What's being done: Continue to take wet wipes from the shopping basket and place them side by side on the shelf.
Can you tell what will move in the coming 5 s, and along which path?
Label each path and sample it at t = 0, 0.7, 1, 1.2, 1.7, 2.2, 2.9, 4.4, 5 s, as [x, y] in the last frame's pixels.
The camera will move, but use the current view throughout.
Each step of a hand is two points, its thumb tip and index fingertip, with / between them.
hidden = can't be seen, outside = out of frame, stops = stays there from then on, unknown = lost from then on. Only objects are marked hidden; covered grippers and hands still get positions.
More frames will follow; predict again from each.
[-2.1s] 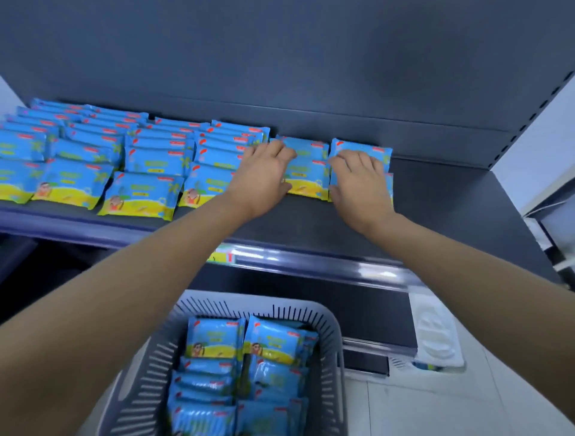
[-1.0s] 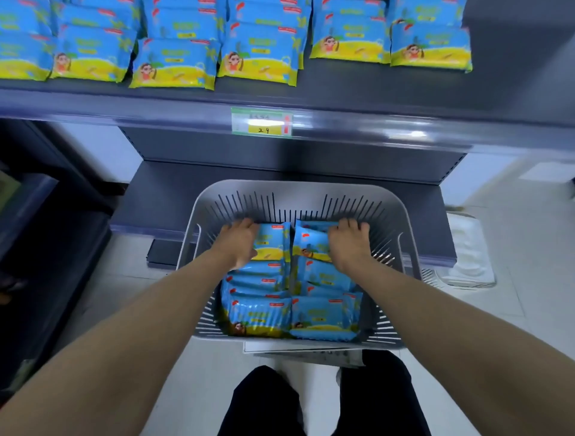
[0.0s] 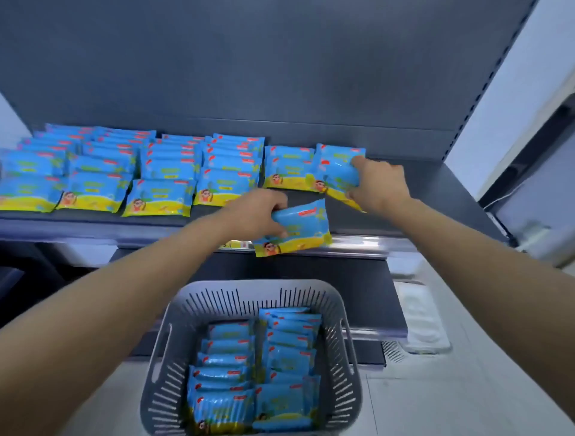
blue and yellow wet wipes pack: [293, 229] [294, 175] [294, 174] [294, 181] [291, 168] stops
blue and yellow wet wipes pack: [341, 183] [337, 176] [337, 169] [337, 175] [345, 169] stops
blue and yellow wet wipes pack: hidden hidden hidden hidden [229, 334] [229, 334] [230, 336] [283, 192] [290, 197]
blue and yellow wet wipes pack: hidden hidden hidden hidden hidden [279, 358] [282, 351] [340, 186] [341, 186]
left hand: [285, 234]/[275, 219] [289, 172]/[288, 154] [287, 165]/[287, 145] [291, 168]/[289, 144] [266, 242]/[267, 214] [226, 368]/[228, 340] [214, 361]/[219, 348] [287, 180]/[288, 167] [295, 183]/[292, 157]
right hand: [354, 186]/[353, 166] [351, 176]/[348, 156] [353, 171]/[350, 147] [351, 175]/[354, 152] [298, 252]/[296, 234] [274, 355]/[268, 336] [290, 364]/[287, 357] [350, 176]/[337, 156] [343, 182]/[340, 165]

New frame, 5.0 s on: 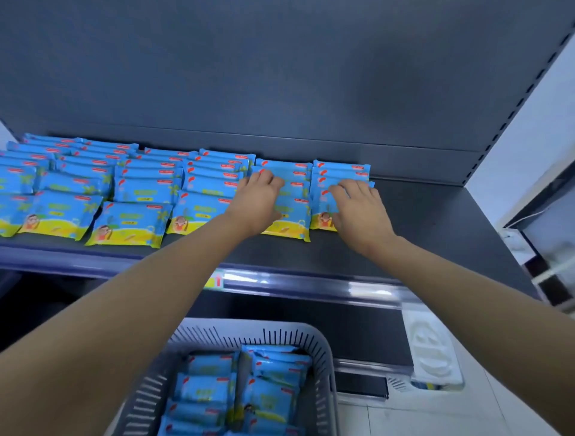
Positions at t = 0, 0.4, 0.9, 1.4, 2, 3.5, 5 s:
blue and yellow wet wipes pack: [284, 218] [282, 202] stops
blue and yellow wet wipes pack: [211, 364] [211, 364] [211, 364] [213, 366] [205, 365] [291, 216] [282, 224]
blue and yellow wet wipes pack: hidden [272, 368] [272, 368] [268, 366] [268, 339] [345, 208] [351, 205]
blue and yellow wet wipes pack: hidden hidden hidden hidden [177, 435] hidden [199, 425]
blue and yellow wet wipes pack: hidden hidden hidden hidden [283, 363] [283, 363] [261, 359]
left hand: [282, 212]/[281, 181] [229, 302]/[231, 275] [195, 383]/[197, 358] [203, 391]/[208, 368] [201, 358]/[209, 348] [282, 207]/[280, 182] outside/[192, 433]
right hand: [339, 214]/[336, 192] [262, 326]/[257, 304] [269, 377]/[266, 353] [276, 379]/[275, 353] [270, 332]/[264, 312] [356, 214]/[356, 187] [278, 372]/[277, 343]

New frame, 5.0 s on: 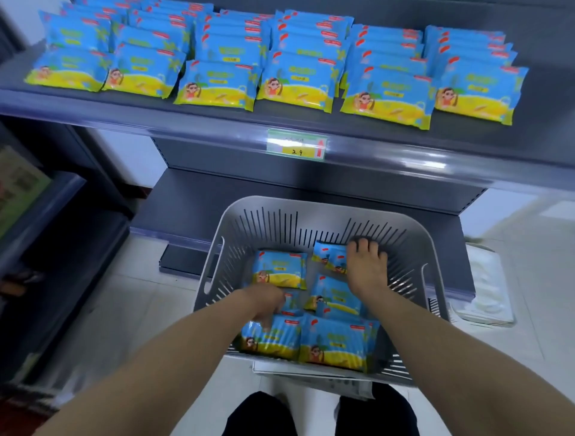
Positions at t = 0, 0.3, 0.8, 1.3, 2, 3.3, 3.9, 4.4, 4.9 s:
blue and yellow wet wipes pack: [279, 304] [278, 300] [292, 273] [315, 225] [409, 85] [386, 106] stops
blue and yellow wet wipes pack: [335, 257] [336, 258] [337, 259] [364, 197] [479, 100] [472, 97] stops
blue and yellow wet wipes pack: [271, 335] [271, 335] [271, 335] [271, 335] [271, 335] [271, 335] [268, 331] [278, 301] [386, 128]
blue and yellow wet wipes pack: [334, 343] [334, 343] [334, 343] [334, 343] [334, 343] [334, 343] [334, 344] [353, 292] [525, 98]
left hand: [266, 329]/[270, 311] [267, 323]/[268, 312] [287, 268]/[287, 266] [292, 207]/[303, 209] [390, 59]/[403, 56] [344, 188]/[344, 169] [256, 318]/[266, 296] [269, 292]/[277, 273] [344, 143]/[347, 129]
right hand: [356, 268]/[355, 242] [359, 261]/[358, 241] [362, 266]/[358, 249] [373, 197]/[373, 166] [513, 80]/[499, 59] [371, 234]/[366, 215] [335, 343]/[328, 314] [357, 283]/[345, 270] [510, 107]/[484, 75]

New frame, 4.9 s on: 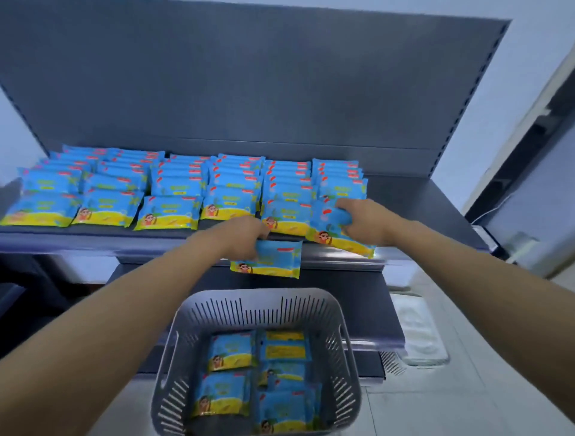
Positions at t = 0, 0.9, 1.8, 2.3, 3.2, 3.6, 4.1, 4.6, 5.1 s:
blue and yellow wet wipes pack: [268, 258] [294, 204] [349, 210] [351, 216] [230, 212] [237, 204] [233, 212] stops
blue and yellow wet wipes pack: [341, 228] [340, 194] hidden hidden [347, 223] stops
left hand: [257, 254]/[258, 246] [273, 209]/[274, 200] [320, 210]/[320, 202] [346, 214]/[345, 199] [222, 206]/[223, 193] [229, 200]/[226, 182] [232, 204]/[224, 179] [232, 330]/[235, 312] [227, 357]/[227, 330]
right hand: [346, 225]/[332, 206] [351, 198]/[341, 177] [373, 192]/[368, 178] [400, 196]/[394, 188] [313, 190]/[306, 180] [300, 198]/[294, 187] [277, 215]/[278, 196] [269, 328]/[265, 313] [287, 367]/[285, 334]

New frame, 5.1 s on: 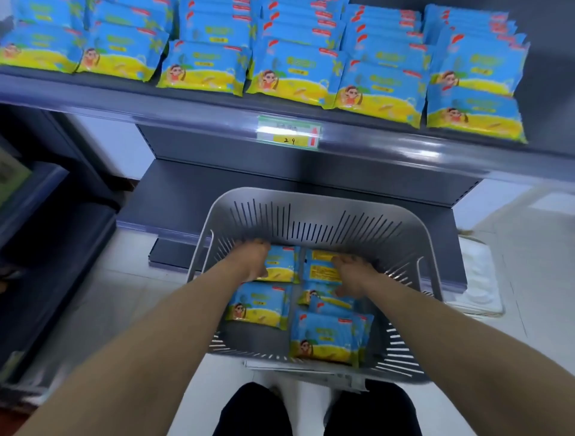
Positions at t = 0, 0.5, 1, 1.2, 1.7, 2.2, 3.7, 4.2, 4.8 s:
blue and yellow wet wipes pack: [275, 263] [274, 269] [276, 235] [276, 197] [204, 69] [190, 47] [201, 68] stops
blue and yellow wet wipes pack: [325, 267] [329, 263] [350, 223] [368, 167] [306, 58] [288, 73] [293, 62] stops
blue and yellow wet wipes pack: [259, 305] [259, 305] [259, 305] [259, 305] [259, 305] [259, 305] [259, 305] [259, 305] [261, 317]
left hand: [266, 269]/[268, 241] [263, 274]/[262, 249] [266, 235]/[270, 218] [264, 192]/[271, 178] [174, 65]/[174, 42] [164, 36]/[174, 22] [230, 85]/[230, 28] [287, 269]/[293, 245] [261, 311]/[258, 296]
right hand: [333, 292]/[334, 257] [340, 271]/[333, 260] [359, 222]/[355, 217] [375, 167]/[376, 159] [330, 51]/[325, 20] [294, 66]/[297, 43] [316, 127]/[323, 125] [339, 283]/[344, 268] [340, 328]/[348, 317]

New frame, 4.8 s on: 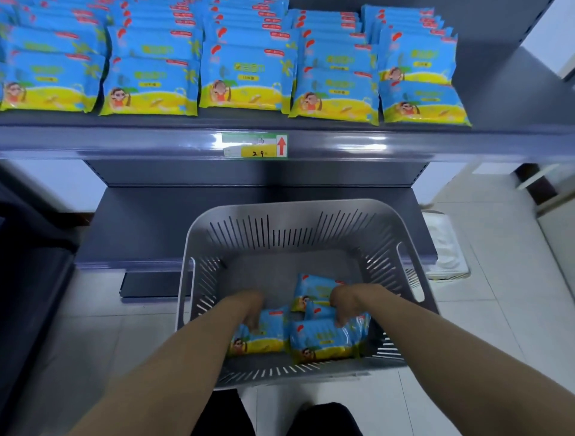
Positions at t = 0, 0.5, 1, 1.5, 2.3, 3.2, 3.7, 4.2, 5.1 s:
blue and yellow wet wipes pack: [259, 332] [263, 282] [203, 151] outside [24, 121] [29, 98] stops
blue and yellow wet wipes pack: [322, 340] [338, 294] [296, 106] [3, 28] [36, 80] [44, 87] stops
blue and yellow wet wipes pack: [325, 311] [325, 311] [325, 311] [325, 311] [325, 311] [325, 311] [325, 311] [318, 338] [274, 299]
blue and yellow wet wipes pack: [316, 290] [316, 290] [316, 290] [316, 290] [316, 290] [316, 290] [316, 290] [316, 290] [320, 268]
left hand: [257, 327]/[251, 311] [262, 286]/[255, 267] [189, 139]/[186, 118] outside outside [139, 75]/[149, 32] [307, 302]/[305, 280] [307, 329]/[304, 306] [263, 296]/[259, 281]
right hand: [337, 324]/[342, 311] [336, 286]/[337, 268] [289, 106]/[292, 85] [29, 31]/[42, 15] [40, 78]/[54, 53] [196, 81]/[203, 74] [346, 273]/[347, 254] [342, 295]/[339, 280] [334, 270]/[327, 258]

